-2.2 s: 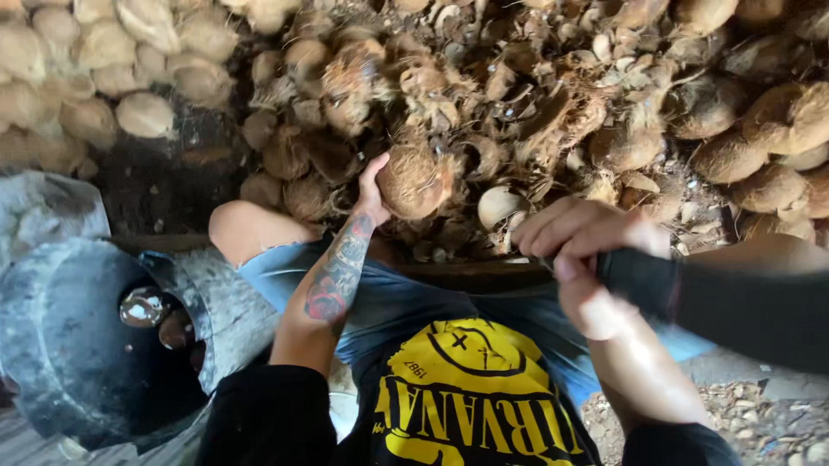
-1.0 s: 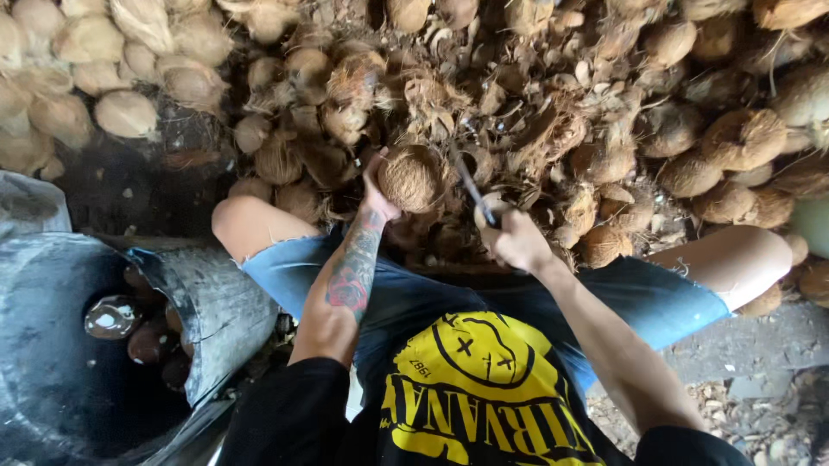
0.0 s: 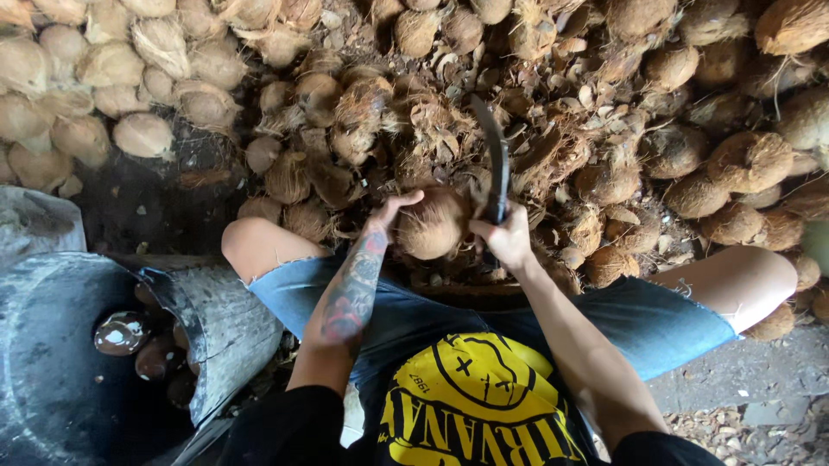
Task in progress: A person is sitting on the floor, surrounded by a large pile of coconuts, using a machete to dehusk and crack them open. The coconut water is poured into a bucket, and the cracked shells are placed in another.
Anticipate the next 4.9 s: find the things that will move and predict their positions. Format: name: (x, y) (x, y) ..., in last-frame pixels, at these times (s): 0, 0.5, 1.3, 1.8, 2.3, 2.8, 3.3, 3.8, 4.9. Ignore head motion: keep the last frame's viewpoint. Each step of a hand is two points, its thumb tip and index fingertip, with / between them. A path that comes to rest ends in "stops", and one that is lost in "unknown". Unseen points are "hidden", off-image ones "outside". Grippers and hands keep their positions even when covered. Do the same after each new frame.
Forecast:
brown coconut: (430, 223) (409, 190) (414, 193) (417, 196) (419, 195) (422, 196) (422, 199) (417, 190) (412, 180)
curved machete: (496, 162) (583, 120) (509, 239) (531, 316) (444, 234) (448, 242) (456, 230) (440, 222) (456, 245)
left hand: (444, 205)/(422, 206) (364, 155)/(393, 152) (385, 173)/(413, 173) (391, 175)/(415, 177) (394, 175)/(419, 173) (402, 171)/(425, 175) (402, 176)/(417, 189) (388, 169)/(416, 169) (383, 165)/(406, 162)
right hand: (472, 231)/(474, 227) (561, 193)/(577, 179) (473, 285)/(469, 292) (475, 310)/(477, 320) (457, 295)/(465, 300) (462, 289)/(471, 289) (468, 285)/(457, 281) (444, 292)/(451, 296) (461, 309)/(468, 324)

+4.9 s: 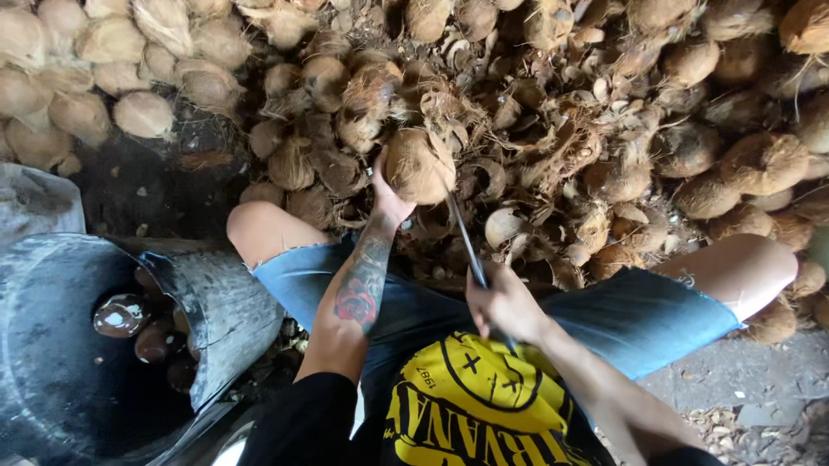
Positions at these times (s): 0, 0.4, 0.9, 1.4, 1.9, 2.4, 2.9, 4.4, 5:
brown coconut: (420, 166) (419, 170) (413, 181) (407, 164) (415, 169) (419, 175) (418, 179) (425, 184) (432, 187)
curved machete: (464, 236) (447, 199) (521, 175) (485, 213) (481, 221) (496, 219) (614, 264) (484, 220) (731, 279)
left hand: (391, 149)/(414, 147) (396, 149)/(421, 149) (386, 152)/(413, 155) (390, 144)/(415, 144) (379, 144)/(408, 139) (378, 157)/(402, 151) (381, 156)/(407, 155) (394, 162)/(417, 162) (409, 161)/(429, 164)
right hand: (466, 300)/(473, 316) (466, 264)/(467, 253) (487, 274)/(487, 287) (483, 267)/(486, 289) (473, 261)/(475, 267) (479, 265)/(481, 265) (491, 278)/(496, 283) (479, 273)/(489, 299) (515, 317)/(514, 317)

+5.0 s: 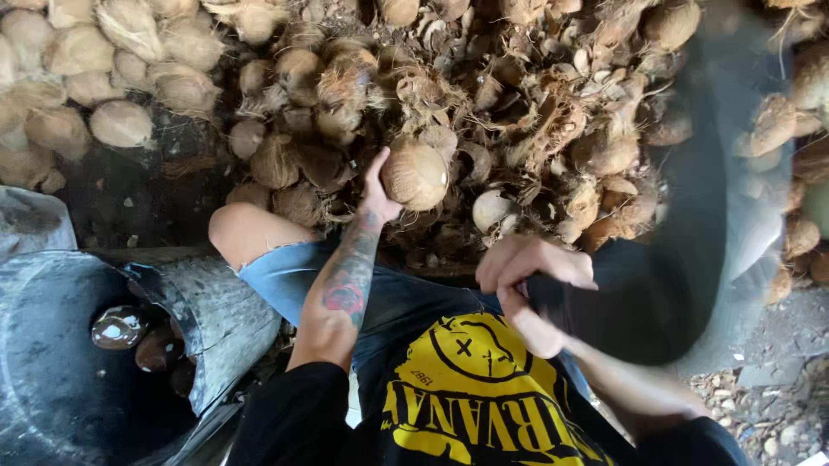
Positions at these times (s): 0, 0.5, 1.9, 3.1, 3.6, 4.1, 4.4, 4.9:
brown coconut: (416, 176) (407, 162) (411, 163) (391, 159) (404, 158) (403, 164) (406, 161) (407, 155)
curved machete: (706, 246) (495, 163) (466, 159) (475, 179) (458, 212) (476, 195) (445, 196) (439, 204)
left hand: (389, 151)/(411, 153) (367, 138)/(399, 135) (369, 152)/(398, 142) (356, 147)/(372, 141) (378, 153)/(383, 138) (385, 150)/(389, 154) (384, 146)/(400, 151) (399, 144)/(393, 133)
right hand: (496, 301)/(495, 301) (489, 238)/(491, 246) (446, 265)/(440, 283) (478, 246)/(484, 269) (454, 262)/(464, 286) (468, 233)/(478, 241) (474, 259)/(488, 265) (443, 277)/(445, 280)

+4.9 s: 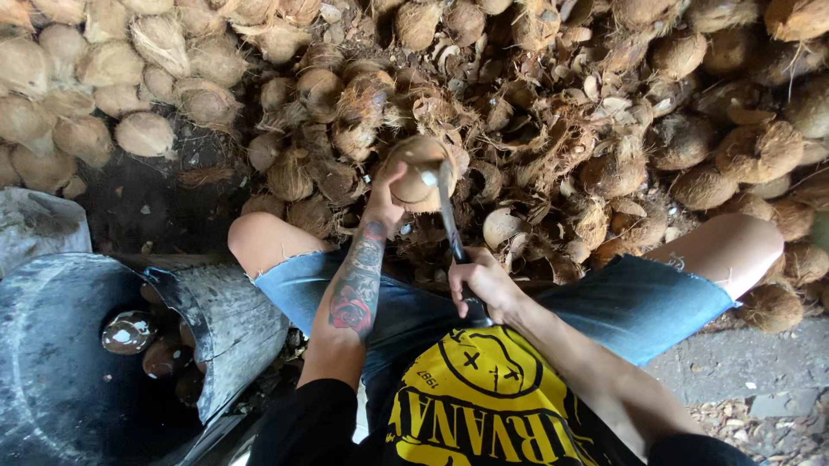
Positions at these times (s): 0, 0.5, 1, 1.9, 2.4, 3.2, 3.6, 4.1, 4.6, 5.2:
brown coconut: (420, 172) (414, 177) (409, 176) (414, 179) (414, 190) (410, 189) (411, 185) (410, 200) (415, 191) (425, 201)
curved machete: (451, 220) (452, 211) (575, 328) (531, 261) (584, 213) (547, 254) (509, 186) (474, 202) (475, 219) (477, 229)
left hand: (412, 161)/(406, 151) (394, 157)/(410, 164) (385, 164)/(403, 164) (394, 159)/(406, 160) (388, 168)/(414, 166) (387, 178)/(416, 180) (396, 179)/(422, 174) (368, 173)/(396, 162) (379, 173)/(406, 167) (398, 175)/(414, 178)
right hand: (453, 292)/(455, 294) (472, 264)/(480, 267) (485, 266)/(482, 277) (472, 265)/(472, 260) (485, 265)/(487, 275) (481, 256)/(479, 262) (495, 263)/(498, 271) (486, 273)/(493, 279) (490, 275)/(504, 288) (503, 278)/(513, 278)

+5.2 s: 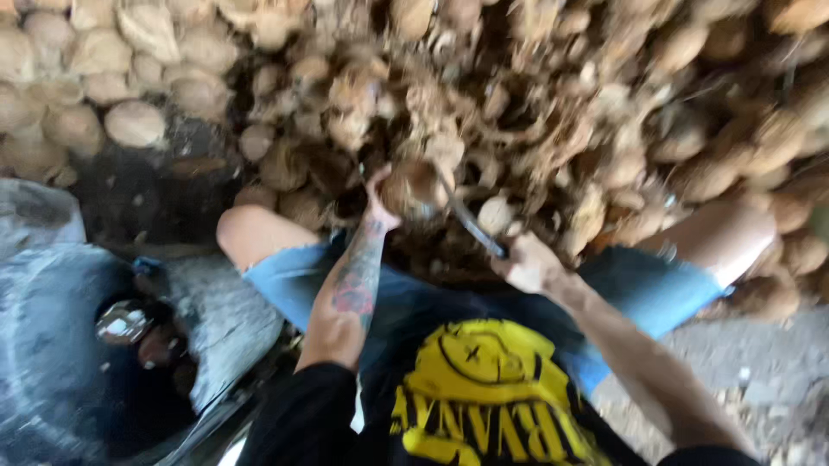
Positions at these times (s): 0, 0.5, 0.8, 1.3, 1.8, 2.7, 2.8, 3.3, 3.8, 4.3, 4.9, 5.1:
brown coconut: (413, 190) (400, 181) (397, 181) (396, 186) (400, 175) (405, 176) (404, 176) (405, 175) (404, 170) (391, 164) (397, 166) (400, 172)
curved machete: (466, 217) (477, 199) (443, 238) (452, 218) (449, 202) (565, 320) (450, 217) (557, 317) (511, 183) (468, 184) (466, 195) (538, 201)
left hand: (385, 164)/(401, 167) (365, 155)/(393, 153) (366, 160)/(395, 157) (352, 204)/(383, 197) (359, 180)/(391, 174) (381, 162)/(403, 159) (380, 162)/(403, 157) (379, 163)/(401, 157) (373, 161)/(387, 152) (356, 159)/(381, 153) (363, 160)/(388, 154) (370, 164)/(391, 158)
right hand: (493, 266)/(503, 266) (501, 262)/(513, 262) (496, 257)/(486, 237) (493, 263)/(499, 262) (480, 258)/(498, 249) (466, 267)/(469, 274) (459, 260)/(472, 264) (469, 281)/(472, 291) (488, 257)/(488, 260) (474, 242)/(485, 274) (468, 252)/(479, 285) (476, 260)/(476, 263)

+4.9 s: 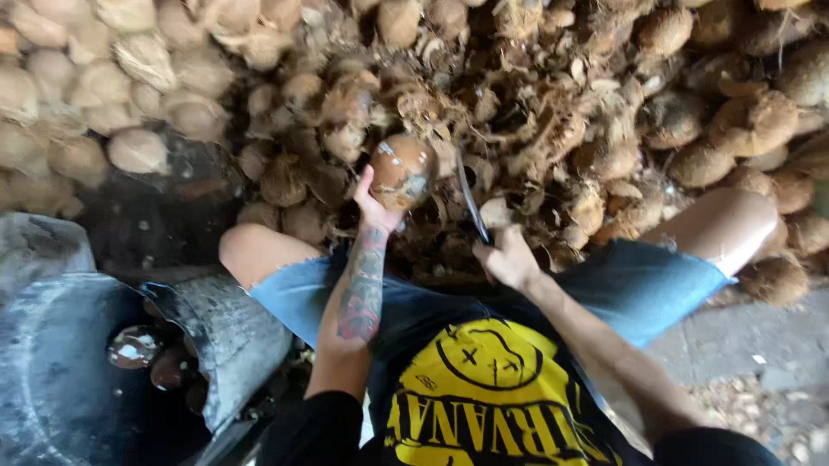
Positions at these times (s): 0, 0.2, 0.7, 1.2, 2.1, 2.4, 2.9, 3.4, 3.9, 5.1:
brown coconut: (402, 171) (404, 177) (397, 164) (404, 179) (410, 187) (416, 187) (405, 176) stops
curved machete: (470, 197) (541, 200) (497, 169) (474, 210) (555, 176) (464, 226) (470, 205) (488, 172) (485, 213) (477, 220)
left hand: (367, 166)/(392, 159) (374, 169)/(395, 163) (360, 159)/(380, 148) (361, 173)/(385, 162) (395, 161)/(406, 169) (405, 162)/(411, 168) (374, 158)/(395, 163) (350, 159)/(385, 157) (371, 163)/(399, 165) (368, 159)/(403, 154)
right hand: (475, 254)/(487, 286) (482, 261)/(481, 264) (490, 236)/(494, 246) (484, 267)/(492, 285) (484, 261)/(491, 266) (472, 268)/(483, 281) (465, 334)/(472, 345) (497, 251)/(503, 274) (484, 259)/(492, 280) (480, 260)/(491, 280)

